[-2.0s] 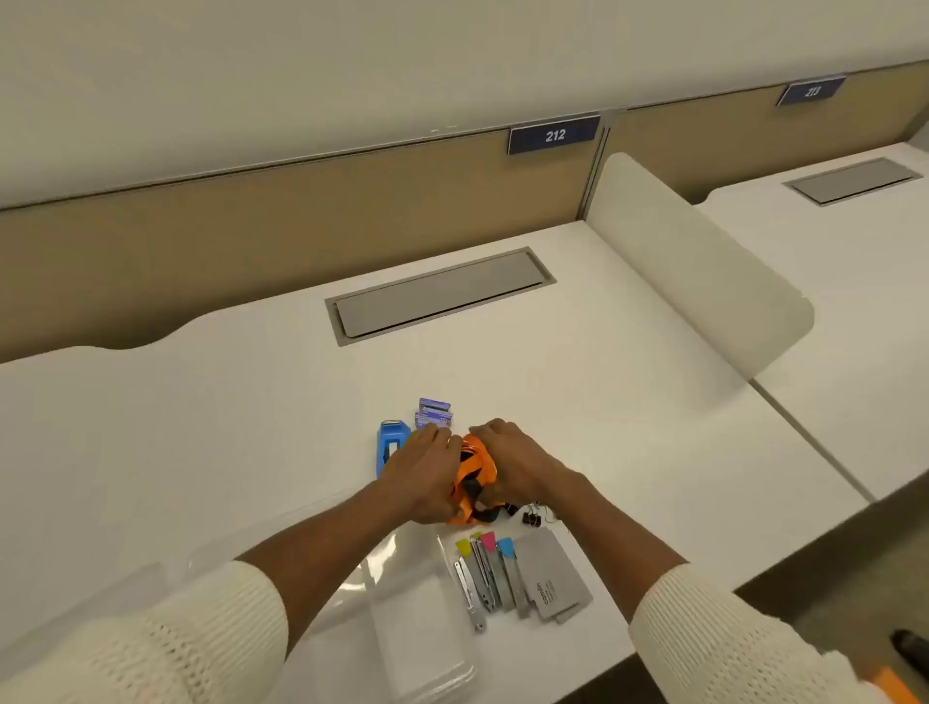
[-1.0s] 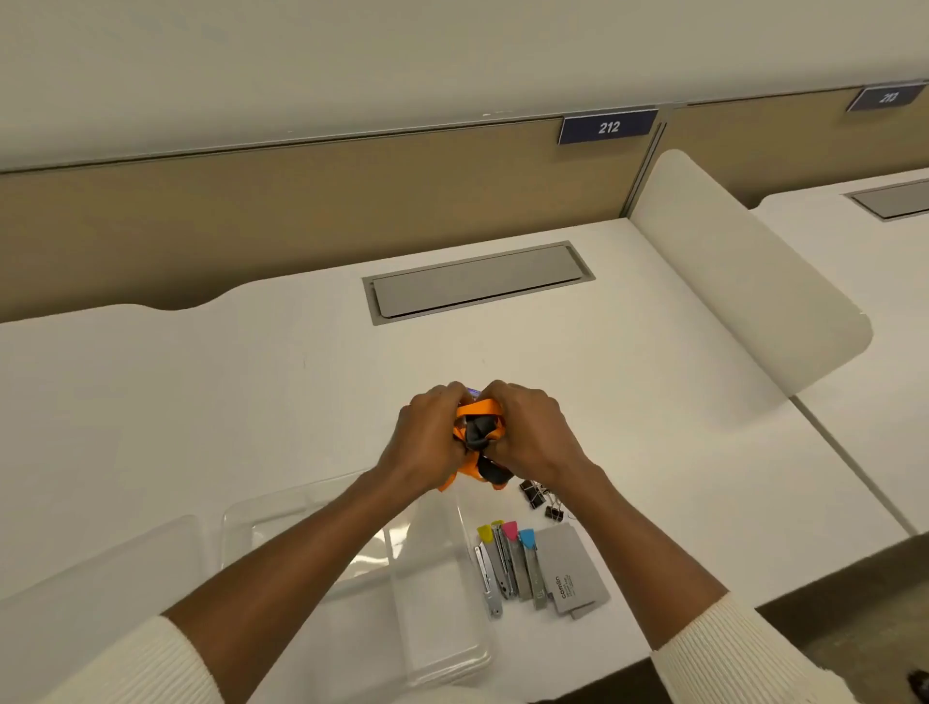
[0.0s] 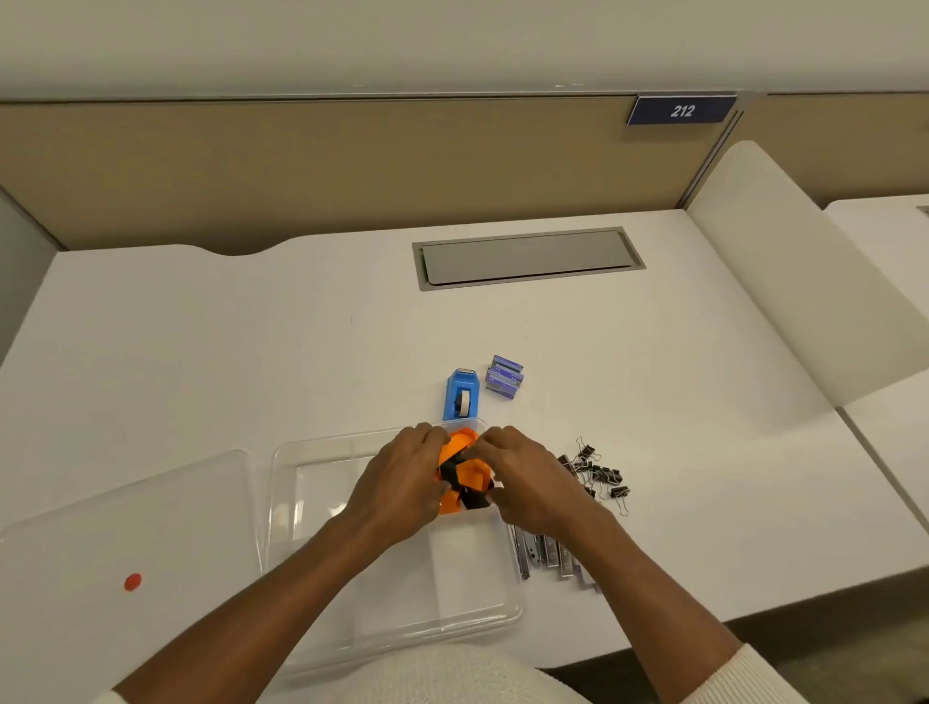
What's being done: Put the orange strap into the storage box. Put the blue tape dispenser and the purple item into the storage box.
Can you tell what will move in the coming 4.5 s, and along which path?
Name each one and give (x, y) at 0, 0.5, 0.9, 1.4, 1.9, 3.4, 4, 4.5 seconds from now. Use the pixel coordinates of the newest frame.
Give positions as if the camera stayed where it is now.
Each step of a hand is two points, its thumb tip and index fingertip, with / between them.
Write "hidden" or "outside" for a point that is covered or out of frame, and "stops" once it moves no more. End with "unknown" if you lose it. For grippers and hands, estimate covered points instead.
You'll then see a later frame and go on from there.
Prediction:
blue tape dispenser: (462, 395) (462, 395) (462, 395) (467, 392) (472, 406) (406, 484) (405, 463) hidden
bunch of small purple boxes: (504, 376) (504, 376) (504, 376) (504, 376) (500, 374) (458, 549) (450, 555) (452, 540)
left hand: (456, 475)/(449, 433) (461, 483)/(455, 464) (462, 485)/(455, 442) (470, 402)/(450, 406) (486, 395)/(460, 372) (412, 473)/(387, 457) (415, 479)/(381, 445) (419, 474)/(391, 441)
right hand: (485, 486)/(462, 444) (462, 494)/(471, 478) (469, 503)/(475, 486) (521, 400)/(525, 390) (495, 393)/(501, 354) (453, 566)/(456, 515) (437, 572)/(456, 521) (458, 546)/(468, 523)

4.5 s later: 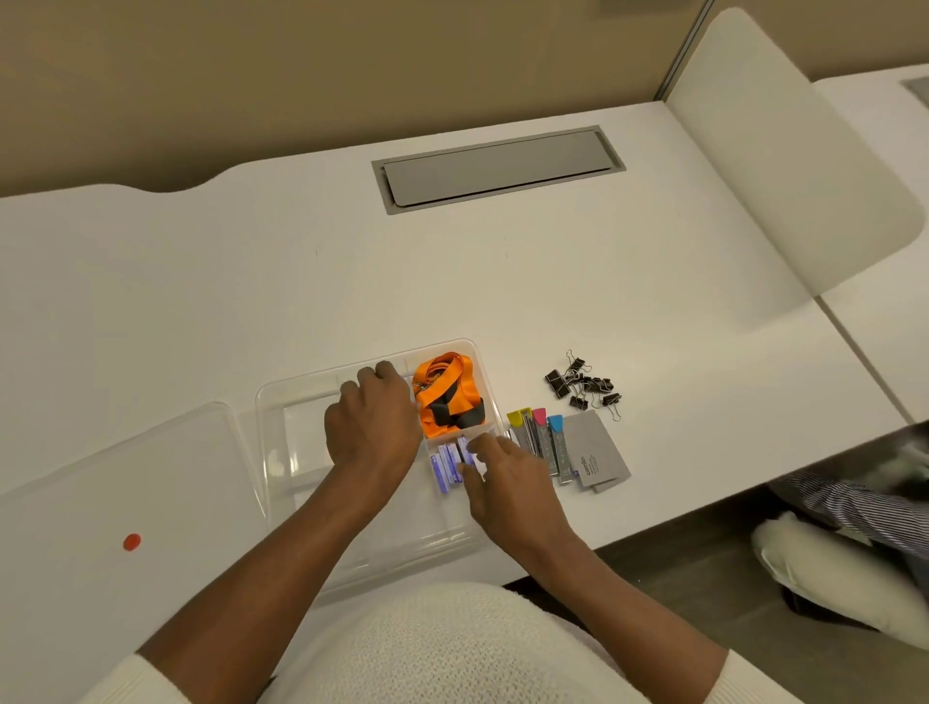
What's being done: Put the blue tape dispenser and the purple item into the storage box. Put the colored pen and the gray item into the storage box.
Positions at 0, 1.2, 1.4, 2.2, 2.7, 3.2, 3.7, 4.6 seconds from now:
yellow-tipped metal stapler: (518, 427) (530, 419) (530, 393) (419, 441) (413, 507) (400, 524) (382, 509) (371, 511)
pink and blue tipped metal staplers: (552, 443) (552, 434) (554, 434) (536, 435) (543, 426) (528, 425) (427, 495) (388, 509)
left hand: (411, 404)/(378, 375) (528, 410)/(529, 398) (534, 392)/(530, 376) (423, 425)/(409, 413) (422, 484)/(406, 471) (398, 487)/(392, 472) (369, 505)/(357, 483) (367, 504)/(358, 516)
right hand: (459, 468)/(467, 446) (535, 422)/(548, 409) (542, 425)/(551, 412) (525, 421)/(533, 410) (536, 417)/(539, 404) (518, 406)/(526, 390) (411, 478)/(418, 459) (396, 505)/(378, 467)

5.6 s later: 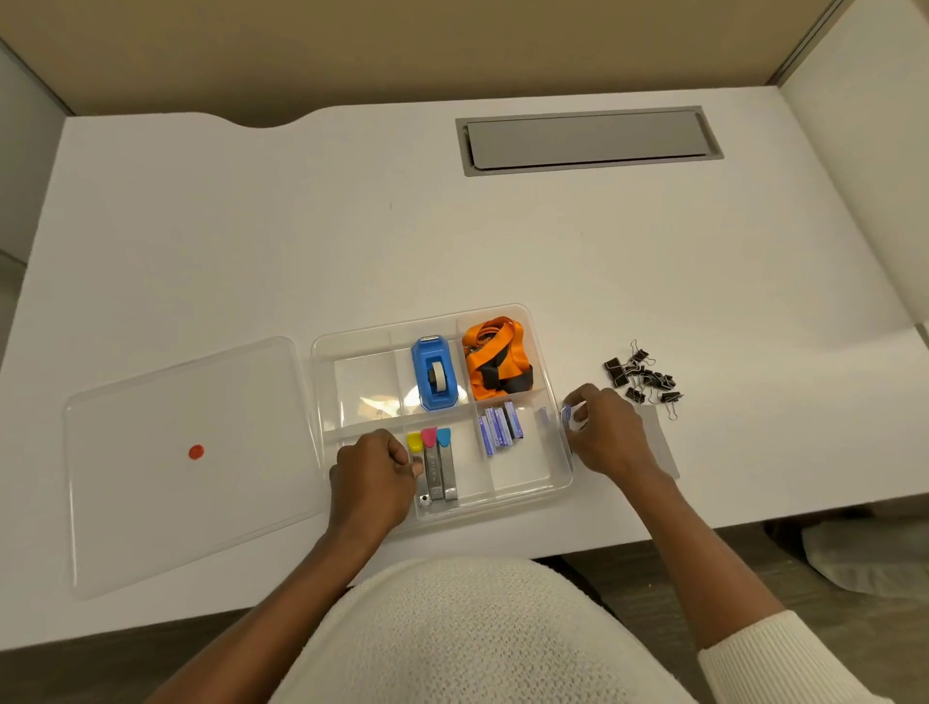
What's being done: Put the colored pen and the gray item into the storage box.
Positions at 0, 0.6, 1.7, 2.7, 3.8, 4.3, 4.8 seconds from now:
purple-tipped metal stapler: (570, 427) (555, 406) hidden (460, 460) stops
gray card packs: (658, 443) (658, 443) (658, 443) (649, 435) (517, 399) (372, 385) (349, 379)
left hand: (417, 462)/(408, 467) (410, 464)/(404, 463) (411, 460)/(399, 457) (673, 452)/(627, 424) (506, 389)/(490, 386) (319, 401)/(304, 420) (322, 432)/(309, 433)
right hand: (561, 426)/(570, 406) (542, 395)/(562, 363) (452, 463)/(449, 421) (660, 449)/(677, 439) (532, 413)/(544, 381) (375, 381)/(396, 351) (346, 379)/(365, 347)

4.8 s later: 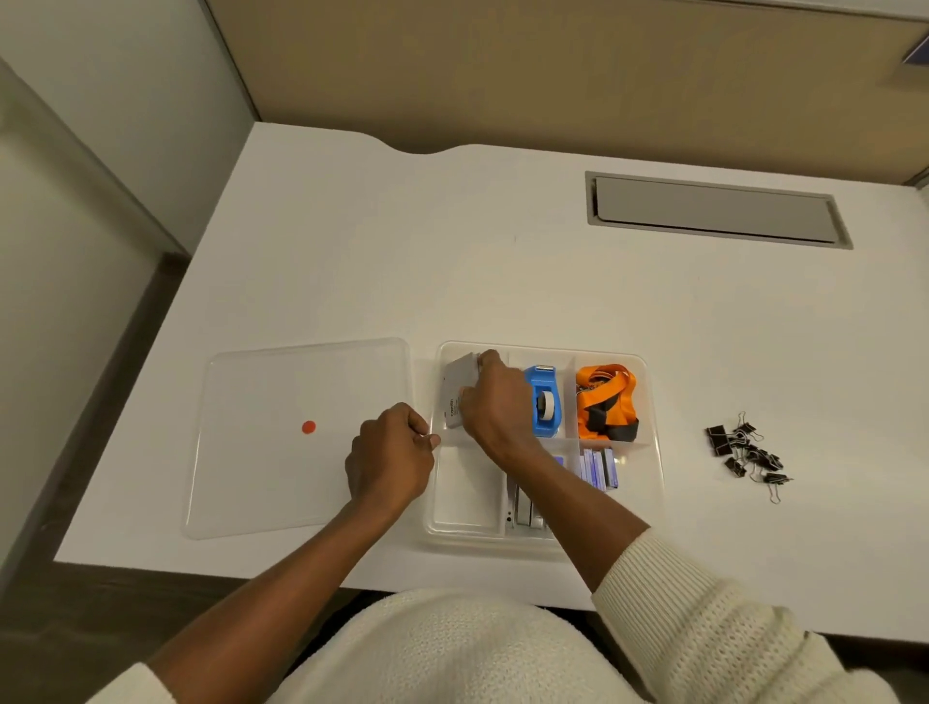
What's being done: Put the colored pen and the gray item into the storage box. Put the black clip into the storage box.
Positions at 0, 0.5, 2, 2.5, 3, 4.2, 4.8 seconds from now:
bunch of black binder clips: (746, 451) (746, 451) (754, 456) (757, 460) (765, 449) (759, 445) (651, 402)
left hand: (433, 432)/(421, 431) (430, 439)/(418, 429) (716, 456)/(764, 429) (737, 442)/(748, 436) (738, 442)/(753, 431) (750, 447)/(756, 432) (626, 399)/(634, 381)
right hand: (461, 389)/(481, 362) (466, 400)/(476, 379) (733, 467)/(767, 444) (745, 468)/(759, 454) (772, 461)/(783, 453) (773, 452)/(762, 437) (698, 416)/(687, 393)

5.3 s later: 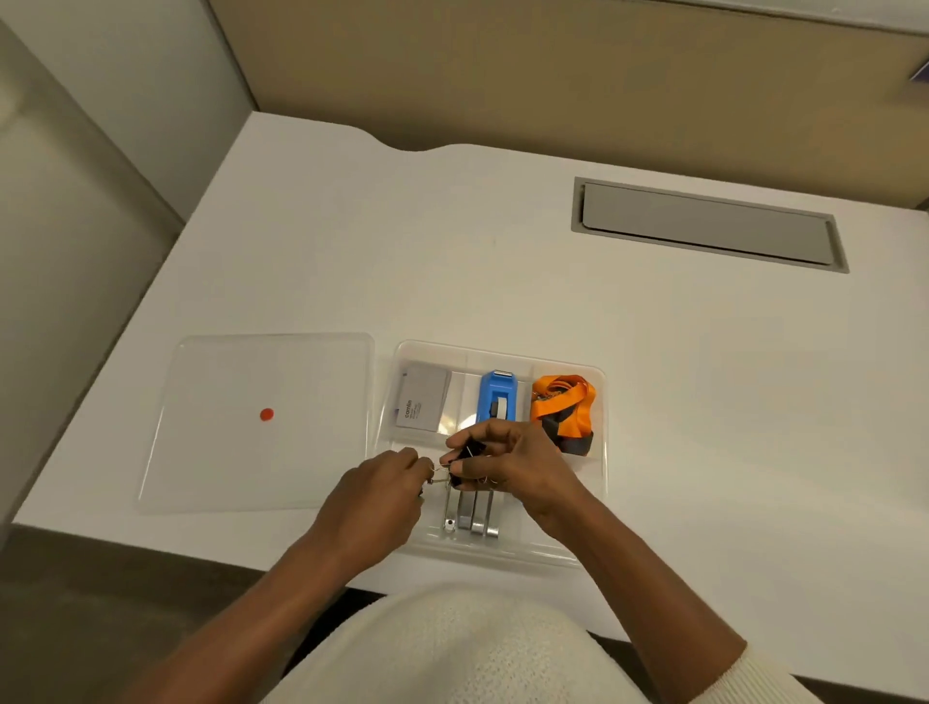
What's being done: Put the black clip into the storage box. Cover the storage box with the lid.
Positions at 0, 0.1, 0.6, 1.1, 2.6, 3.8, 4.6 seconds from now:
bunch of black binder clips: (462, 462) (454, 464) (422, 470) (390, 499) (409, 481) stops
clear lid with red dot: (266, 414) (266, 414) (266, 414) (266, 414) (263, 415) (482, 438) (492, 444)
left hand: (420, 489)/(427, 476) (421, 502)/(420, 484) (371, 489)/(360, 477) (369, 483)/(353, 485) (231, 414)/(158, 418) (413, 431)/(373, 403) (434, 469)/(376, 402)
right hand: (456, 468)/(453, 446) (444, 469)/(443, 449) (415, 460)/(419, 436) (405, 490)/(395, 467) (279, 448)/(333, 392) (532, 450)/(576, 431) (555, 482)/(586, 450)

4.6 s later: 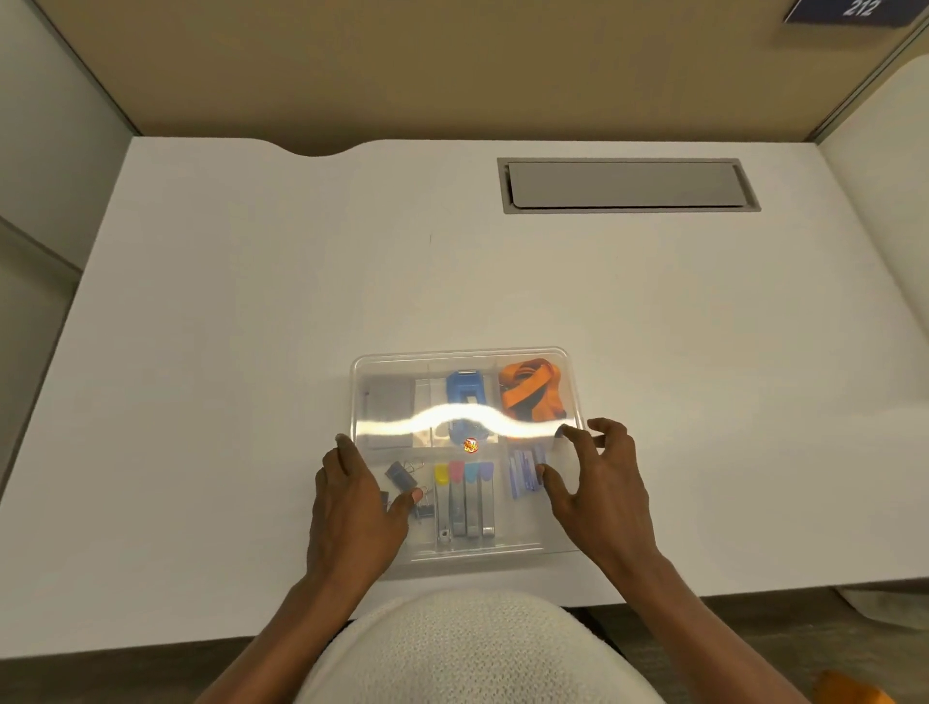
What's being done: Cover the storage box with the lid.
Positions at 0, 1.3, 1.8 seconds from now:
left hand: (418, 486)/(343, 431) (453, 473)/(382, 395) (467, 472)/(396, 374)
right hand: (540, 471)/(563, 432) (511, 452)/(553, 388) (505, 444)/(544, 379)

